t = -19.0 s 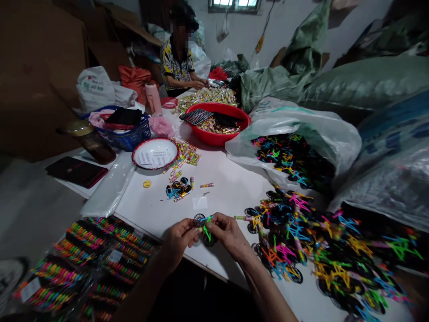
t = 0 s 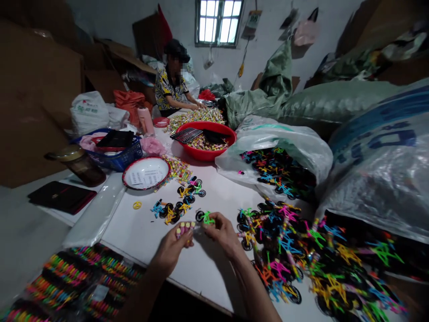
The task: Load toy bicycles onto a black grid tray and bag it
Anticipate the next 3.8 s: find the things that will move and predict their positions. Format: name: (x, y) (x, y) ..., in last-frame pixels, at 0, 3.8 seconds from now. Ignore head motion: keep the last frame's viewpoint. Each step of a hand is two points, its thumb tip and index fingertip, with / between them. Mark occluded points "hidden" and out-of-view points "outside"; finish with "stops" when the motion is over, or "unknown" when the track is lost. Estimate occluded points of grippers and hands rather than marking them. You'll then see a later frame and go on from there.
green toy bicycle: (198, 190) (211, 231)
handful of wrapped candy rolls: (184, 228) (184, 237)
left hand: (192, 226)/(192, 226) (190, 236)/(192, 233)
right hand: (205, 223)/(209, 221) (211, 234)/(211, 239)

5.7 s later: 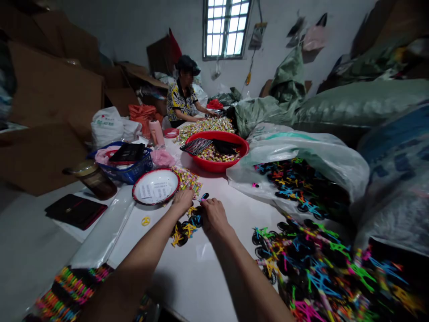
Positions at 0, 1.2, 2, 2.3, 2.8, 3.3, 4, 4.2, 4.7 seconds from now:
yellow toy bicycle: hidden (193, 257) (219, 272) (220, 278) hidden hidden hidden hidden hidden
pink toy bicycle: (204, 199) (204, 199) (204, 199) (204, 199) (204, 199) (205, 201) (212, 258) (214, 280) (227, 271)
handful of wrapped candy rolls: hidden (180, 241) (198, 272) (198, 275) (200, 268) (185, 253) (193, 252) (189, 257) (199, 263)
left hand: (197, 194)/(195, 194) (196, 239)/(189, 244) (213, 275)/(213, 267) (213, 278)/(213, 275) (212, 269)/(212, 257) (194, 238)/(193, 234) (201, 246)/(200, 247) (202, 250)/(201, 254) (211, 266)/(209, 262)
right hand: (205, 208)/(201, 206) (208, 264)/(200, 244) (219, 262)/(223, 271) (221, 270)/(226, 280) (293, 258)/(294, 261) (206, 202)/(205, 203) (212, 245)/(212, 256) (211, 261)/(215, 269) (217, 255)/(225, 267)

